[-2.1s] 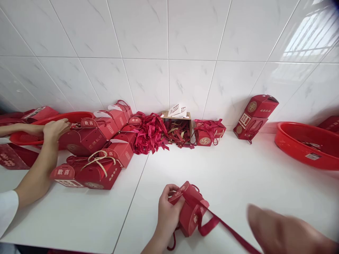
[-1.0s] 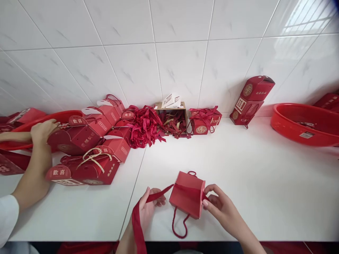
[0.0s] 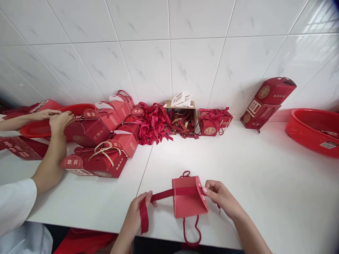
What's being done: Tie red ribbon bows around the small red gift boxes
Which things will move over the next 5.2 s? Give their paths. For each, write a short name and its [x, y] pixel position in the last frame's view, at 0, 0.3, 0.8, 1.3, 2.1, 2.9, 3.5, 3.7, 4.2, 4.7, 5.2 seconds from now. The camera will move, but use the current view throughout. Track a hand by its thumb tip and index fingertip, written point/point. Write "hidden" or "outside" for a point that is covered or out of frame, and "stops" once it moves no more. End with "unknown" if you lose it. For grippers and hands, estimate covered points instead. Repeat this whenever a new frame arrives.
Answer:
small red gift box with cord handle: [189, 196] [189, 197] [189, 196] [189, 196] [189, 196] [190, 212] [189, 226] [187, 222] [187, 216] [186, 205] [189, 196]
red satin ribbon: [177, 192] [180, 194] [174, 193] [186, 192] [187, 188] [187, 199] [188, 202] [186, 200] [188, 167] [182, 171] [189, 183]
left hand: [155, 192]/[154, 209] [157, 194]/[154, 207] [118, 194]/[117, 208] [147, 204]/[146, 207] [155, 201]/[155, 195] [144, 160]/[149, 152] [165, 148]/[175, 146] [161, 148]/[171, 141] [189, 164]/[171, 129] [178, 159]/[179, 142] [145, 180]/[132, 168]
right hand: [202, 187]/[212, 196] [207, 187]/[217, 197] [217, 187]/[227, 198] [218, 194]/[217, 197] [218, 183]/[219, 185] [235, 161]/[232, 156] [223, 160]/[215, 164] [233, 158]/[226, 158] [194, 168]/[184, 170] [199, 171]/[183, 173] [242, 176]/[237, 177]

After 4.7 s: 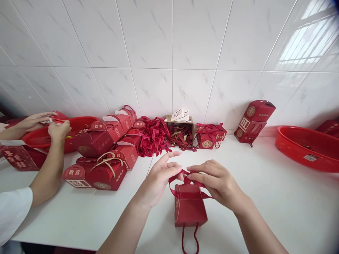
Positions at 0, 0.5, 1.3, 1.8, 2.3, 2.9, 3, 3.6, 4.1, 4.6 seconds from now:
small red gift box with cord handle: [190, 206] [191, 203] [192, 202] [194, 203] [196, 213] [197, 213] [196, 213] [198, 211] [198, 210] [193, 211]
red satin ribbon: [185, 177] [191, 191] [191, 197] [193, 199] [195, 203] [196, 205] [196, 202] [200, 208] [201, 204] [194, 204]
left hand: [182, 166]/[181, 152] [150, 189]/[140, 175] [183, 197]/[178, 191] [167, 205]/[169, 209] [185, 205]/[199, 194] [185, 208]/[203, 198] [186, 207]/[201, 196] [191, 207]/[196, 202] [190, 201]/[191, 194] [184, 207]/[181, 199]
right hand: [200, 178]/[186, 179] [238, 185]/[234, 186] [198, 195]/[201, 188] [214, 202]/[217, 213] [191, 205]/[192, 211] [191, 207]/[192, 210] [193, 203]/[194, 208] [214, 208]/[224, 226] [210, 206]/[208, 213] [200, 201]/[195, 208]

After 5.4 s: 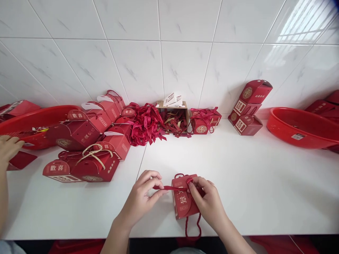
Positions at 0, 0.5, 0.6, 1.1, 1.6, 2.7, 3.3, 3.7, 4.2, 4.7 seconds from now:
small red gift box with cord handle: [186, 197] [186, 199] [187, 199] [187, 199] [187, 198] [188, 194] [191, 201] [191, 201] [191, 201] [188, 199]
red satin ribbon: [183, 188] [188, 183] [188, 181] [187, 181] [185, 183] [189, 182] [194, 193] [195, 193] [194, 192] [192, 195]
left hand: [163, 189]/[162, 192] [187, 178]/[190, 184] [191, 176]/[193, 181] [187, 186]/[185, 185] [181, 193]/[183, 197] [184, 184]/[185, 182] [184, 189]/[190, 191] [186, 189]/[192, 190] [188, 193]/[186, 193] [184, 193]/[184, 193]
right hand: [190, 184]/[188, 190] [189, 189]/[184, 191] [188, 190]/[187, 195] [189, 185]/[192, 198] [191, 188]/[185, 185] [191, 186]/[186, 192] [201, 185]/[195, 177] [198, 201]/[196, 190] [197, 185]/[194, 188] [200, 186]/[197, 189]

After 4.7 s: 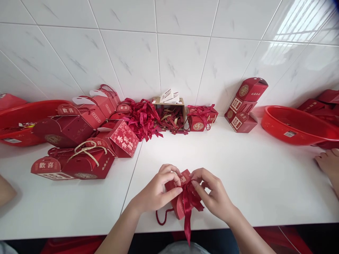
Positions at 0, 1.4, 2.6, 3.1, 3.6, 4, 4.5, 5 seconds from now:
left hand: [180, 188]/[179, 189] [188, 181]/[182, 189] [188, 185]/[182, 187] [187, 188]/[183, 188] [186, 188]/[182, 189] [186, 188]/[182, 190] [168, 166]/[177, 169] [174, 183]/[177, 180]
right hand: [195, 182]/[192, 185] [197, 180]/[198, 180] [192, 178]/[193, 182] [198, 177]/[197, 182] [196, 176]/[198, 186] [198, 176]/[198, 183] [202, 234]/[205, 178] [223, 210]/[203, 169]

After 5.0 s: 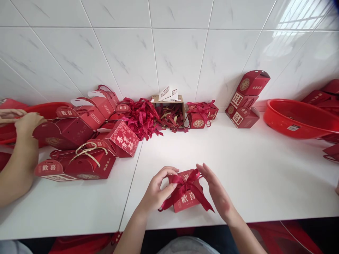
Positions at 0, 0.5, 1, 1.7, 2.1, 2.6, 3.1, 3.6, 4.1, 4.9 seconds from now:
small red gift box with cord handle: [185, 190] [185, 193] [185, 192] [185, 191] [221, 141] [214, 122] [210, 119] stops
red satin ribbon: [185, 186] [183, 186] [182, 188] [183, 187] [222, 134] [215, 116] [210, 112] stops
red floral gift box: [124, 139] [124, 139] [124, 139] [124, 139] [124, 139] [124, 139] [124, 139] [124, 139] [155, 152] [158, 157]
left hand: [174, 182]/[177, 178] [179, 181]/[180, 185] [180, 170]/[176, 181] [157, 173]/[163, 173] [160, 174]/[161, 174] [160, 174]/[161, 174] [160, 175]/[161, 175] [118, 147]/[98, 142] [145, 146]/[140, 140] [148, 150]/[150, 150]
right hand: [223, 208]/[203, 167] [186, 182]/[183, 180] [186, 184]/[186, 188] [195, 219]/[195, 168] [220, 147]/[228, 132] [214, 124]/[217, 117] [212, 123]/[220, 119] [216, 133]/[224, 129] [209, 135]/[214, 129] [182, 131]/[184, 129]

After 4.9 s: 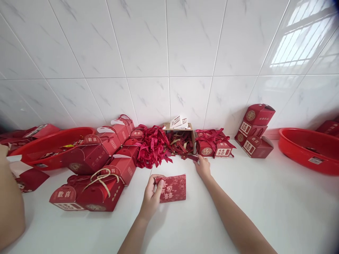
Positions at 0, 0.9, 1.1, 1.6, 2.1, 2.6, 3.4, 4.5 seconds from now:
red floral gift box: [172, 188] [173, 187] [173, 187] [173, 187] [173, 187] [180, 197] [187, 206] [194, 223]
red leather handle strap: [192, 158] [182, 214] [185, 232] [187, 253] [189, 238] [183, 216] [172, 203] [179, 217]
left hand: [162, 180]/[163, 179] [193, 218]/[191, 220] [188, 230]/[194, 237] [193, 248]/[193, 253] [166, 194]/[158, 184] [176, 191]/[176, 192] [182, 201]/[183, 201] [175, 211]/[179, 207]
right hand: [194, 158]/[195, 155] [199, 223]/[195, 218] [204, 233]/[198, 234] outside [195, 253]/[197, 253] [198, 215]/[195, 219] [196, 201]/[189, 204] [201, 221]/[207, 222]

